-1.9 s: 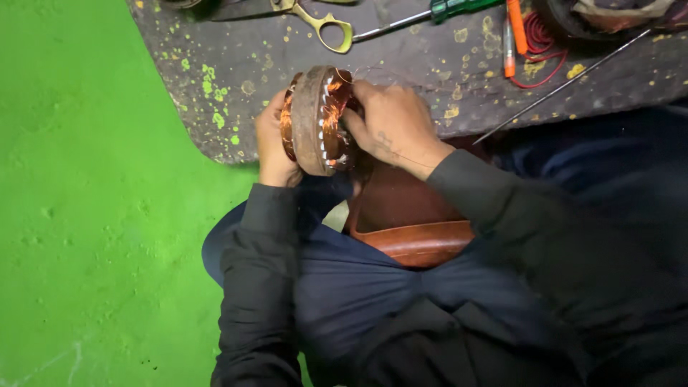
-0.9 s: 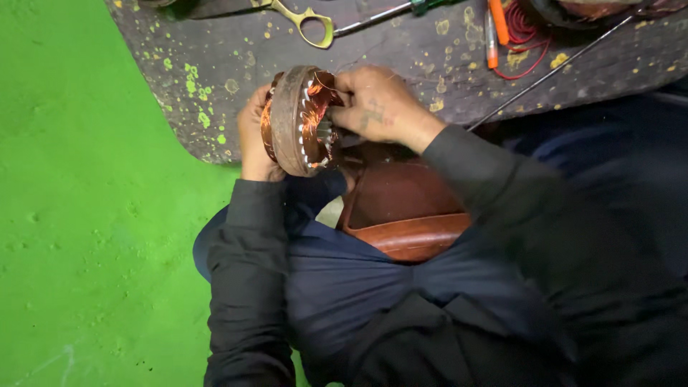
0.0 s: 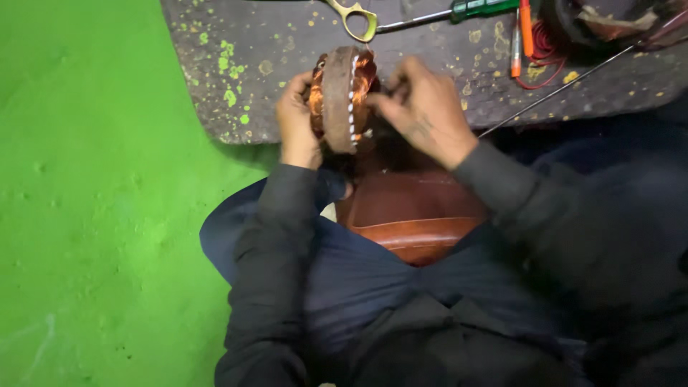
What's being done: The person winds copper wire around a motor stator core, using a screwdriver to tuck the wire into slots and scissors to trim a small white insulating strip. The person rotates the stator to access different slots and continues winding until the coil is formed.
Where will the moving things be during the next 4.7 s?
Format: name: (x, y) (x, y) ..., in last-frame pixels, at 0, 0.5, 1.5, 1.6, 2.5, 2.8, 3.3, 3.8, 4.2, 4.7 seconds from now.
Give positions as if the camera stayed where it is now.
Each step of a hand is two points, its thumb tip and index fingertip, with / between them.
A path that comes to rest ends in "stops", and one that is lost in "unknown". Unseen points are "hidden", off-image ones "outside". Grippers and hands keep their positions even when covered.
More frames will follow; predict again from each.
copper-wound stator with white slot liners: (343, 100) (341, 72) (344, 114) (352, 113) (338, 114) (328, 124) (394, 102) (396, 85) (410, 65) (409, 75)
left hand: (326, 89)/(322, 76) (348, 100)/(316, 74) (237, 176)/(308, 43) (240, 173)/(314, 45) (221, 189)/(264, 51) (228, 156)/(289, 69) (294, 103)/(367, 64) (434, 172)/(386, 139) (376, 120)/(377, 118) (376, 146)/(374, 136)
right hand: (374, 100)/(397, 87) (358, 45)/(364, 39) (421, 133)/(445, 66) (391, 151)/(413, 80) (367, 121)/(353, 77) (412, 160)/(429, 68) (494, 2)/(420, 11) (482, 22)/outside (509, 2)/outside outside/(506, 1)

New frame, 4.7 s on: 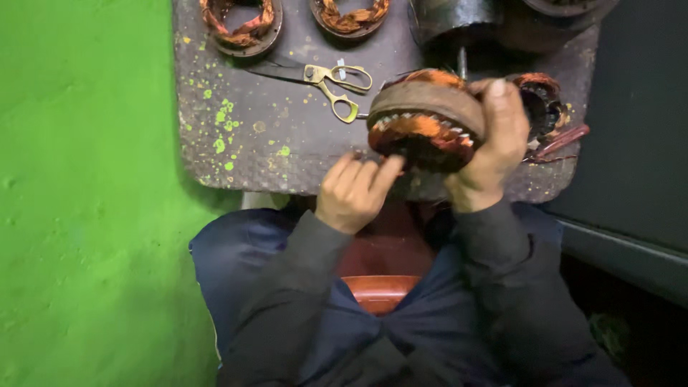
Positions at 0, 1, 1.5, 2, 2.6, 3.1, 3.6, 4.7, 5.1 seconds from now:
copper-wound stator with white slot liners: (426, 120) (352, 175) (284, 144) (315, 161) (313, 167) (328, 161) (320, 163) (311, 154) (316, 154)
left hand: (388, 170)/(392, 160) (274, 152)/(304, 126) (192, 172)/(224, 132) (262, 164)/(271, 148) (282, 177)/(242, 166) (332, 142)/(312, 115) (315, 143)/(304, 120) (303, 155)/(295, 138) (313, 158)/(300, 148)
right hand: (509, 85)/(476, 92) (401, 87)/(354, 95) (314, 295)/(307, 285) (374, 159)/(380, 147) (336, 169)/(344, 155) (344, 169)/(350, 156) (342, 170)/(341, 164) (344, 147)/(343, 137) (344, 149)/(343, 141)

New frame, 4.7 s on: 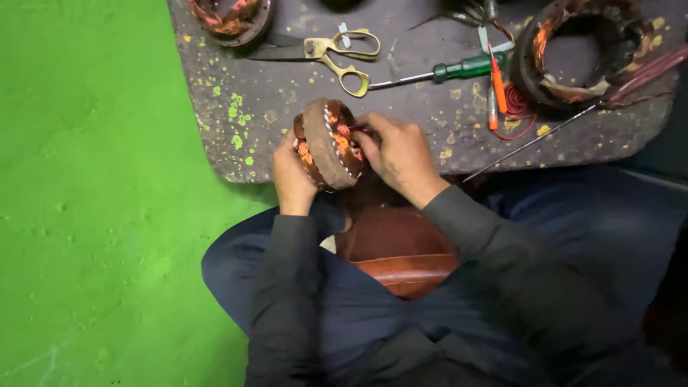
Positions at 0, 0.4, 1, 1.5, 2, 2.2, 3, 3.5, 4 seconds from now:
left hand: (322, 143)/(313, 124) (332, 146)/(319, 135) (329, 135)/(320, 116) (320, 131)/(319, 119) (306, 125)/(314, 116) (307, 126)/(315, 114) (298, 124)/(311, 116) (324, 127)/(328, 108) (329, 133)/(328, 109)
right hand: (360, 135)/(358, 123) (361, 136)/(359, 127) (361, 136)/(360, 119) (357, 143)/(358, 122) (364, 136)/(369, 132) (360, 136)/(365, 128) (357, 131)/(369, 134) (378, 183)/(353, 147) (361, 172)/(370, 153)

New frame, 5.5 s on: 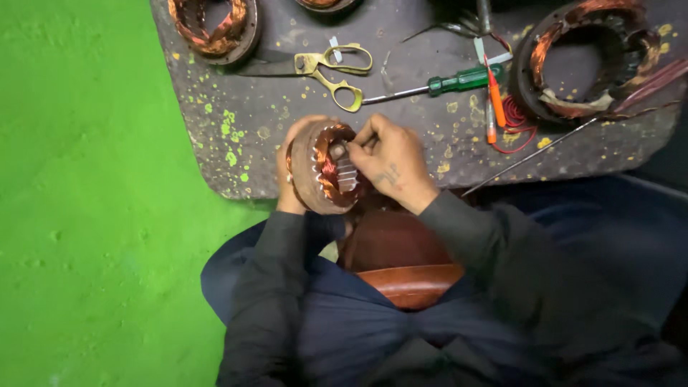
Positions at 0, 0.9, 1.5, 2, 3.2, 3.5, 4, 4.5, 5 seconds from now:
copper-wound stator with white slot liners: (325, 167) (338, 161) (337, 161) (337, 158) (348, 151) (330, 145) (336, 133) (345, 127) (345, 130)
left hand: (332, 141)/(325, 122) (331, 138)/(334, 113) (328, 133)/(333, 112) (321, 130)/(331, 115) (322, 153)/(300, 123) (325, 110)/(315, 93) (346, 109)/(343, 94) stops
right hand: (352, 144)/(364, 144) (362, 139)/(368, 131) (362, 139)/(377, 140) (379, 137)/(388, 124) (379, 178)/(400, 147) (370, 187)/(389, 167) (361, 182)/(350, 159) (372, 163)/(364, 146) (372, 163)/(363, 145)

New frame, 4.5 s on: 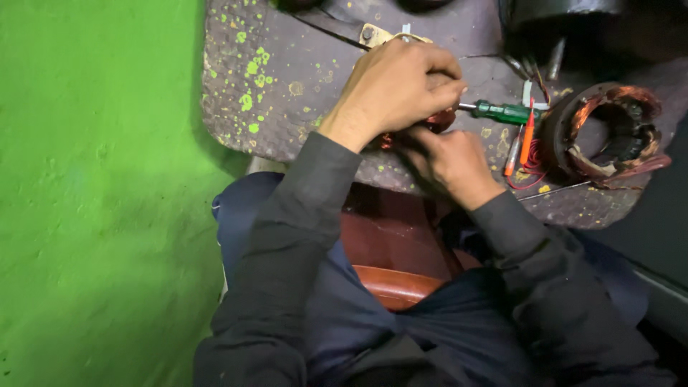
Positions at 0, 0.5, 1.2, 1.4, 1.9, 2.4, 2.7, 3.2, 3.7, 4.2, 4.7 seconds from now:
copper-wound stator with white slot liners: (417, 105) (416, 108) (421, 106) (424, 106) (425, 104) (423, 122) (430, 124) (435, 124) (451, 121) (450, 135) (467, 136)
brass-handled scissors: (374, 37) (374, 37) (374, 37) (374, 37) (374, 37) (374, 37) (374, 37) (374, 37) (374, 37) (404, 27) (448, 35)
left hand: (458, 86)/(452, 75) (456, 85)/(451, 73) (460, 70)/(448, 64) (461, 70)/(448, 62) (462, 69)/(449, 59) (463, 101)/(451, 79) (453, 118)/(438, 67) (424, 88)/(405, 43) (448, 124)/(427, 61) (430, 133)/(406, 73) (454, 121)/(433, 64)
right hand: (408, 154)/(408, 135) (408, 153)/(410, 133) (461, 137)/(457, 123) (433, 150)/(432, 129) (427, 161)/(424, 131) (426, 162)/(428, 148) (434, 173)/(440, 144) (506, 101)/(504, 81) (456, 44)/(454, 24) (437, 70)/(426, 18) outside

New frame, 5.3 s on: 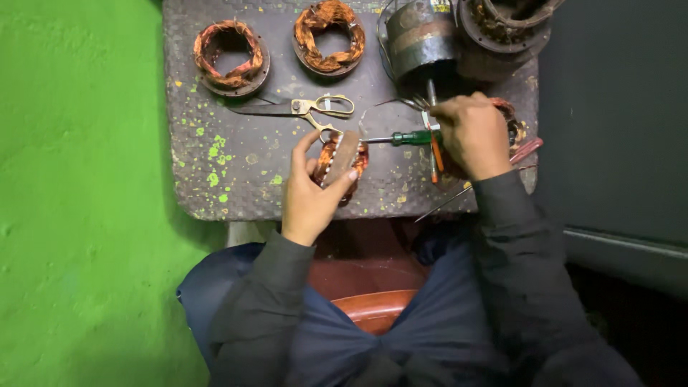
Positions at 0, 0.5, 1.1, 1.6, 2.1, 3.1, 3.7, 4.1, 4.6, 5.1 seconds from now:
copper-wound stator with white slot liners: (342, 164) (288, 177) (285, 175) (283, 162) (280, 149) (266, 149) stops
brass-handled scissors: (303, 108) (303, 108) (303, 108) (303, 108) (303, 108) (303, 108) (303, 108) (265, 112) (283, 114) (347, 135)
small white insulating strip: (435, 127) hidden hidden (411, 132) (393, 135) (328, 166) (331, 117) (330, 148) (341, 153) (343, 155)
left hand: (351, 176)/(313, 132) (300, 180)/(260, 146) (309, 178)/(262, 143) (307, 173)/(263, 136) (304, 169)/(253, 122) (313, 176)/(319, 161) (314, 127)/(312, 115) (318, 156)/(314, 140) (334, 164)/(325, 154) (344, 167)/(329, 160)
right hand: (443, 120)/(435, 114) (431, 132)/(431, 126) (432, 125)/(433, 123) (410, 146)/(411, 135) (393, 146)/(385, 132) (351, 159)/(346, 155) (330, 122)/(324, 111) (328, 133)/(319, 102) (324, 119)/(328, 110) (389, 140)/(373, 114)

